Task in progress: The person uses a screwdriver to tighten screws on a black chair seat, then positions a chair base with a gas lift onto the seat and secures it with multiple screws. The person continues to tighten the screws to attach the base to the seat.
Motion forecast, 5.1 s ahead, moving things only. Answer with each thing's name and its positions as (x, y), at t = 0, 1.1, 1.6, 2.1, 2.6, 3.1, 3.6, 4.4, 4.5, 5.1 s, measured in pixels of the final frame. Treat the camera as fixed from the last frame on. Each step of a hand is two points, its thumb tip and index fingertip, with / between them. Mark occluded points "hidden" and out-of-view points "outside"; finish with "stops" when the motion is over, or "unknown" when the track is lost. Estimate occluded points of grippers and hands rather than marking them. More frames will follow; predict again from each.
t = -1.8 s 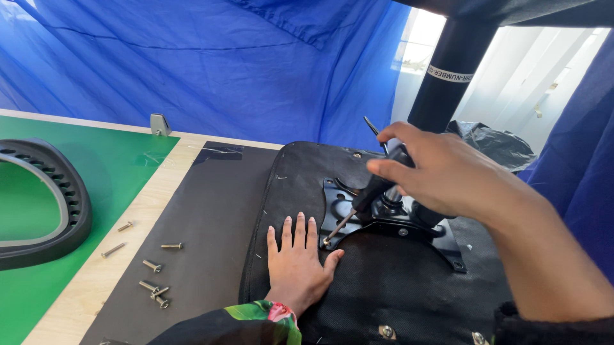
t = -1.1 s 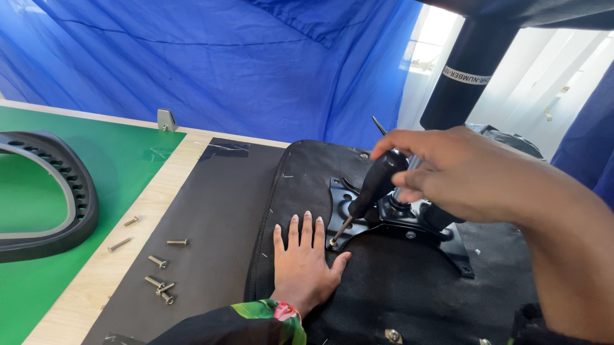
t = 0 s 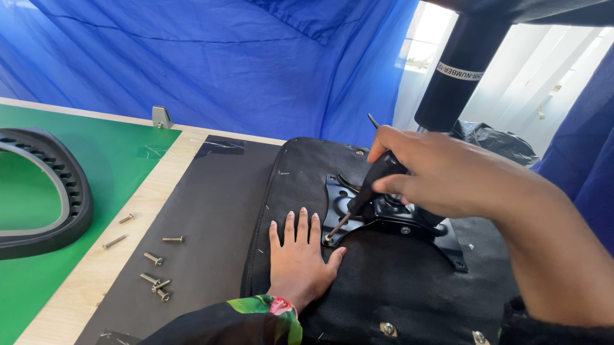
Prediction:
right hand: (378, 186)/(390, 169) (381, 156)/(412, 170) (376, 167)/(411, 182) (366, 176)/(391, 173) (378, 179)/(401, 167) (375, 172)/(385, 165) (373, 169)/(401, 171) (384, 181)/(399, 175) (385, 172)/(416, 171) (384, 186)/(388, 175)

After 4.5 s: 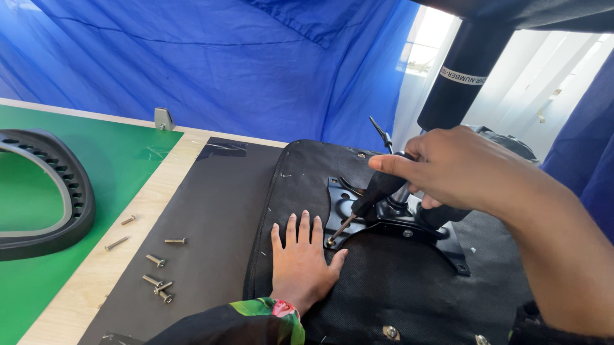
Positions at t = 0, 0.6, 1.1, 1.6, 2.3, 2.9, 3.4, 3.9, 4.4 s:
right hand: (389, 172)/(420, 173) (389, 187)/(392, 176) (384, 180)/(388, 159) (383, 178)/(370, 161) (386, 171)/(415, 184) (382, 180)/(399, 171) (389, 178)/(395, 165) (383, 181)/(395, 176) (397, 182)/(405, 174)

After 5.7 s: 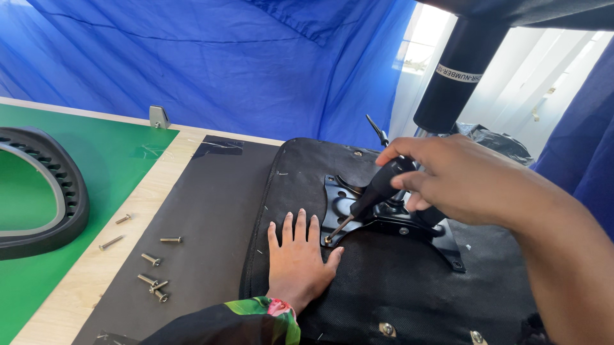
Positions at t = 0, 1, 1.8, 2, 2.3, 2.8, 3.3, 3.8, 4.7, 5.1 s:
right hand: (390, 179)/(385, 165) (387, 182)/(385, 170) (385, 179)/(406, 183) (380, 180)/(392, 167) (386, 183)/(405, 180) (385, 189)/(386, 175) (385, 182)/(379, 167) (376, 173)/(388, 164) (388, 180)/(409, 181) (394, 184)/(391, 167)

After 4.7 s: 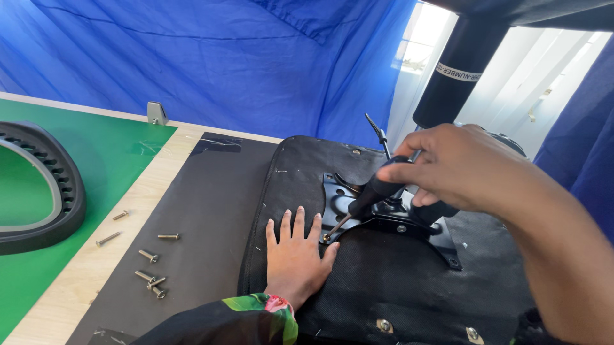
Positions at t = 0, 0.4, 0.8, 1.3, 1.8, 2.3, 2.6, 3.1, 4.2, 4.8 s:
right hand: (388, 177)/(409, 178) (395, 181)/(392, 164) (381, 162)/(414, 178) (378, 171)/(412, 187) (382, 177)/(404, 180) (382, 184)/(410, 172) (386, 197)/(384, 177) (374, 187)/(385, 177) (387, 190)/(396, 171) (384, 177)/(373, 162)

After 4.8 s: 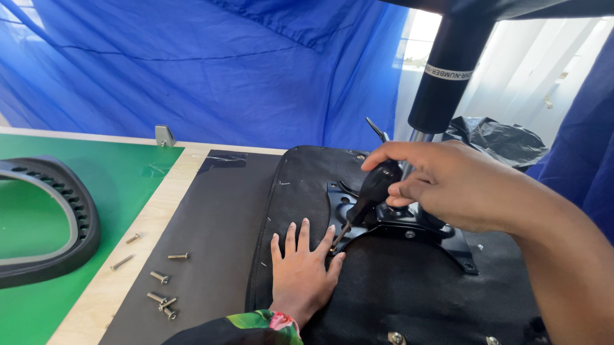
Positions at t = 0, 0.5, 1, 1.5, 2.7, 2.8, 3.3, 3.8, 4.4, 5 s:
right hand: (382, 188)/(372, 173) (380, 194)/(369, 175) (374, 199)/(360, 178) (380, 201)/(372, 178) (388, 193)/(396, 184) (378, 182)/(406, 190) (365, 184)/(399, 193) (370, 189)/(392, 190) (383, 183)/(401, 188) (374, 186)/(393, 184)

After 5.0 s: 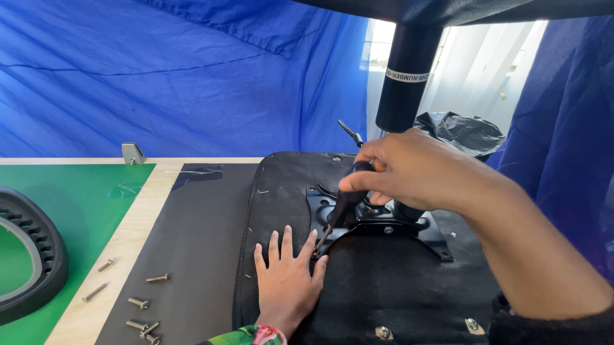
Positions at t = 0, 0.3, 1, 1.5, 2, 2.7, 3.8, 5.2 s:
left hand: (324, 259)/(313, 229) (324, 259)/(313, 229) (325, 259)/(314, 228) (324, 258)/(312, 228) (323, 258)/(312, 228) (323, 260)/(312, 229) (322, 261)/(311, 233) (337, 235)/(317, 231)
right hand: (349, 188)/(367, 184) (353, 202)/(347, 181) (346, 186)/(349, 176) (362, 193)/(353, 181) (358, 191)/(350, 174) (362, 179)/(379, 183) (364, 187)/(377, 186) (322, 184)/(344, 170)

